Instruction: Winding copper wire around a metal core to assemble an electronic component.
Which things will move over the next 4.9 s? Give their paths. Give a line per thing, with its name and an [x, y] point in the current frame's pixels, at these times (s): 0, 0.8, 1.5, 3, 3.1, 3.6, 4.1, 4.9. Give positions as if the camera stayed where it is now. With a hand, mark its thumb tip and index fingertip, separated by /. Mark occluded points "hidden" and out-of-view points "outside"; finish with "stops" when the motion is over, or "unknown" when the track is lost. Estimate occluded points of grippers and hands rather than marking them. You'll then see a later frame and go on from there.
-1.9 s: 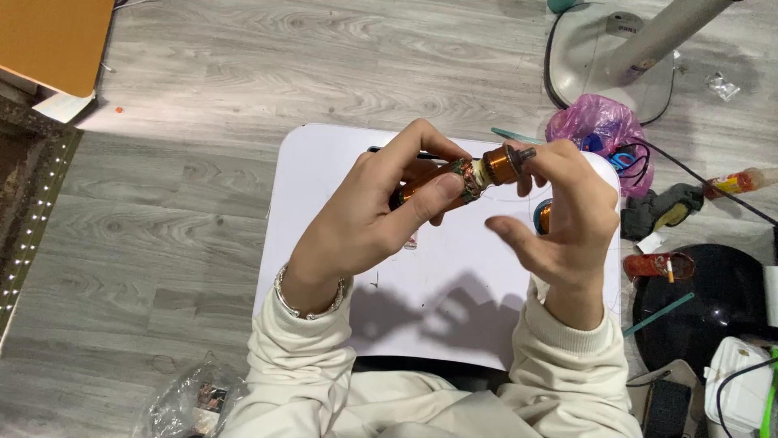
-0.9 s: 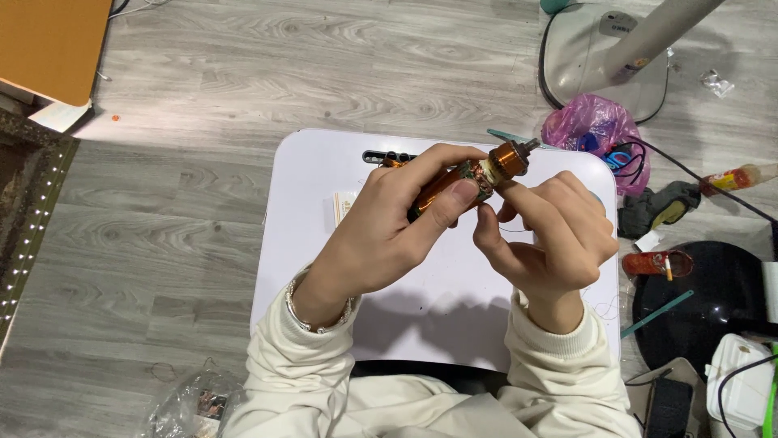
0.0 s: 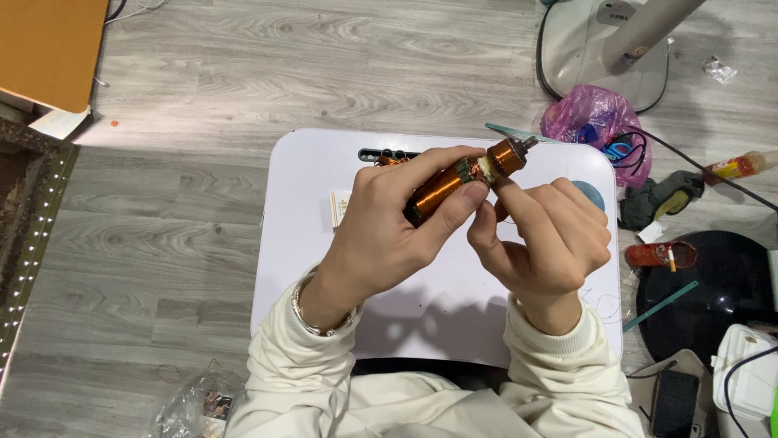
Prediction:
copper-wound motor armature: [464, 181] [463, 184] [464, 185] [452, 234] [456, 239] [453, 230] [460, 244] [430, 182]
thin copper wire strand: hidden hidden hidden [497, 213] [508, 260] [474, 206] [493, 222] [488, 225]
left hand: [477, 187]/[484, 160] [468, 195]/[479, 174] [472, 192]/[479, 176] [470, 261]/[471, 213] [472, 266]/[480, 216] [465, 255]/[463, 208] [472, 271]/[479, 215] [440, 207]/[430, 170]
right hand: [491, 197]/[498, 192] [496, 193]/[502, 187] [484, 203]/[502, 180] [576, 197]/[535, 156] [504, 217]/[467, 178] [478, 207]/[469, 200] [499, 213]/[486, 222] [546, 233]/[534, 225]

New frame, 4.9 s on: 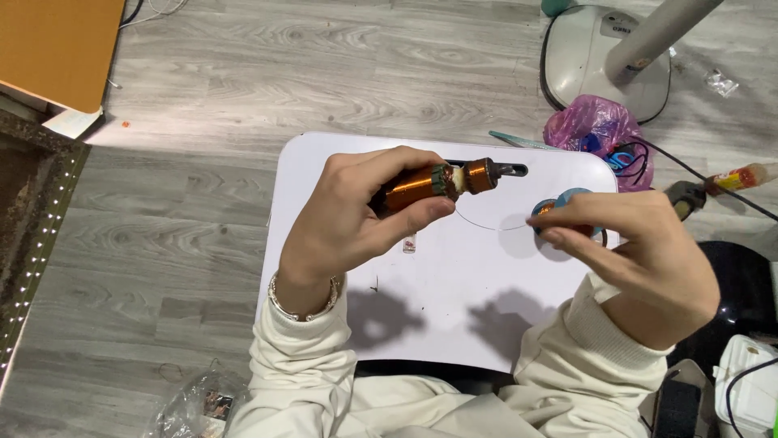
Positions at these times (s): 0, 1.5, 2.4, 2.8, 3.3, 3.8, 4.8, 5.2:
copper-wound motor armature: [438, 183] [453, 191] [465, 230] [474, 260] [485, 269] [478, 238] [484, 225] [480, 211]
thin copper wire strand: [492, 227] [465, 219] [477, 231] [486, 248] [507, 236] [489, 192] hidden hidden
left hand: [447, 206]/[438, 171] [462, 204]/[453, 176] [463, 248]/[461, 221] [467, 277]/[469, 243] [471, 286]/[504, 234] [469, 246]/[480, 214] [470, 226]/[483, 207] [474, 224]/[480, 183]
right hand: [549, 235]/[537, 228] [472, 215]/[476, 216] [480, 219]/[486, 218] [488, 242]/[490, 244] [504, 237]/[502, 238] [530, 234]/[506, 190] [478, 235]/[494, 196] [490, 223]/[494, 189]

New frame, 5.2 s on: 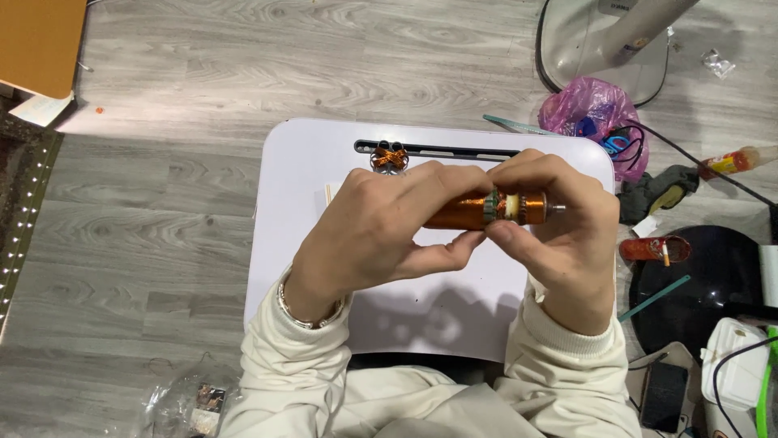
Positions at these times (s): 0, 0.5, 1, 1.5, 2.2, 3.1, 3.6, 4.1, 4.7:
copper-wound motor armature: [480, 209] [455, 169] [463, 166] [455, 197] [458, 209] [462, 219] [474, 225] [481, 241] [489, 255]
thin copper wire strand: hidden [474, 196] [479, 192] [462, 213] [471, 210] [479, 218] [486, 224] [492, 234] [502, 240]
left hand: [473, 222]/[480, 180] [460, 193]/[447, 151] [466, 188]/[477, 143] [449, 219]/[467, 161] [459, 230]/[448, 203] [471, 237]/[469, 203] [482, 245]/[473, 208] [487, 257]/[478, 219] [491, 260]/[484, 228]
right hand: [491, 222]/[494, 185] [485, 193]/[478, 191] [501, 190]/[491, 197] [481, 213]/[471, 209] [483, 191]/[480, 199] [481, 219]/[483, 215] [486, 220]/[495, 221] [492, 228]/[502, 230] [500, 236]/[507, 235]

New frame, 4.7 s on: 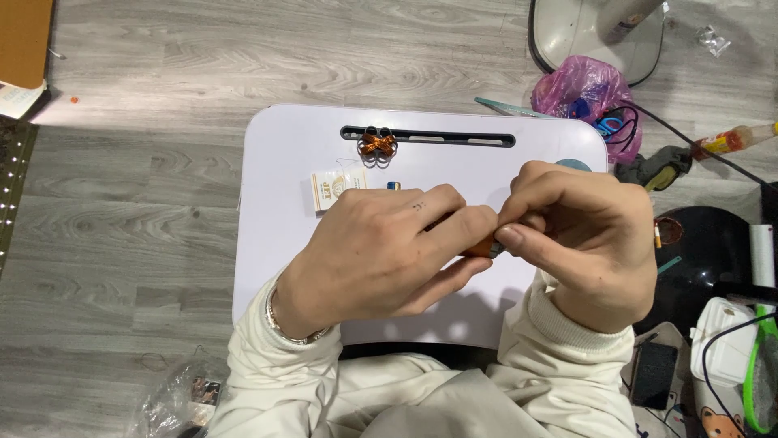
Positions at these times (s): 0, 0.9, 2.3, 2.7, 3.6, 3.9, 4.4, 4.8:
copper-wound motor armature: [484, 247] [500, 248] [463, 150] [458, 154] [452, 185] [451, 187] [458, 182] [461, 176]
thin copper wire strand: [497, 231] [510, 227] [482, 176] [468, 187] [466, 246] [466, 245] [460, 261] [463, 263]
left hand: [486, 252]/[479, 218] [491, 256]/[506, 243] [468, 177]/[470, 114] [462, 172]/[463, 123] [451, 208]/[460, 162] [452, 210]/[457, 172] [455, 202]/[439, 178] [458, 195]/[440, 175]
right hand: [496, 227]/[502, 225] [519, 221]/[509, 223] [489, 173]/[495, 176] [482, 181]/[482, 185] [484, 174]/[481, 180] [480, 176]/[480, 182] [487, 168]/[484, 176] [484, 165]/[482, 171]

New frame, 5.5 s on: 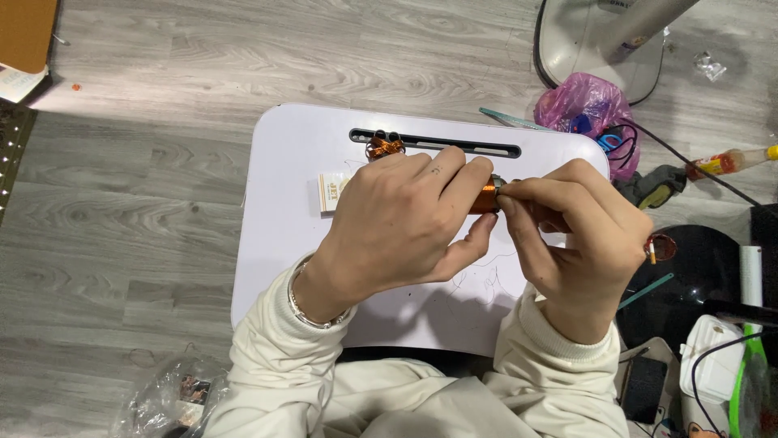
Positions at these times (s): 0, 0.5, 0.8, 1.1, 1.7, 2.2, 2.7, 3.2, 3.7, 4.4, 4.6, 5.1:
copper-wound motor armature: [486, 195] [501, 201] [497, 196] [513, 203] [539, 237] [516, 193] [516, 184] [517, 188] [515, 191] [521, 188] [520, 185] [523, 193]
thin copper wire strand: [489, 265] [502, 270] [515, 274] [535, 287] [518, 206] [522, 262] [509, 248] [514, 254] [510, 260] [489, 277] stops
left hand: [494, 209]/[474, 173] [512, 209]/[488, 178] [496, 186]/[518, 195] [499, 186]/[538, 203] [545, 254]/[543, 211] [525, 193]/[523, 163] [501, 166]/[523, 153] [496, 168]/[524, 152] [522, 203]/[520, 153] [520, 185]/[538, 175] [523, 187]/[538, 177] [520, 190]/[542, 196]
right hand: [507, 183]/[513, 188] [513, 187]/[521, 198] [525, 187]/[532, 198] [536, 190]/[540, 198] [529, 197]/[524, 203] [541, 203]/[542, 168] [521, 192]/[540, 159] [515, 195]/[539, 172] [529, 199]/[543, 173] [547, 203]/[563, 189] stops

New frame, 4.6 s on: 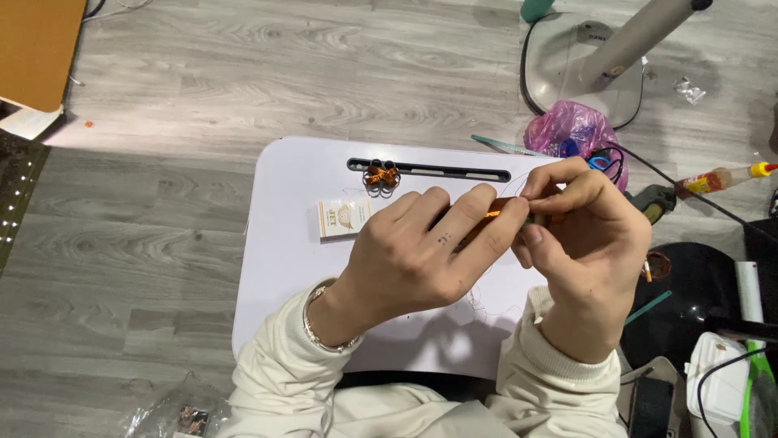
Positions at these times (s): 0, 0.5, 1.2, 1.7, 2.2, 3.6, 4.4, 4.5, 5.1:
copper-wound motor armature: [501, 211] [504, 218] [497, 207] [470, 183] [462, 188] [464, 222] [487, 250] [483, 245] [485, 224]
thin copper wire strand: [477, 297] [477, 301] [485, 299] [490, 297] [485, 291] [476, 274] [499, 209] [495, 205] [477, 297]
left hand: [502, 212]/[515, 203] [499, 216]/[520, 220] [509, 229]/[501, 175] [478, 204]/[481, 158] [466, 205]/[464, 172] [480, 242]/[469, 212] [485, 271]/[499, 227] [482, 266]/[492, 219] [488, 235]/[488, 192]
right hand: [524, 227]/[540, 217] [524, 227]/[542, 214] [627, 183]/[526, 162] [492, 196]/[497, 197] [482, 209]/[486, 212] [484, 205]/[481, 201] [503, 205]/[494, 204] [502, 201]/[492, 200] [499, 230]/[501, 196]

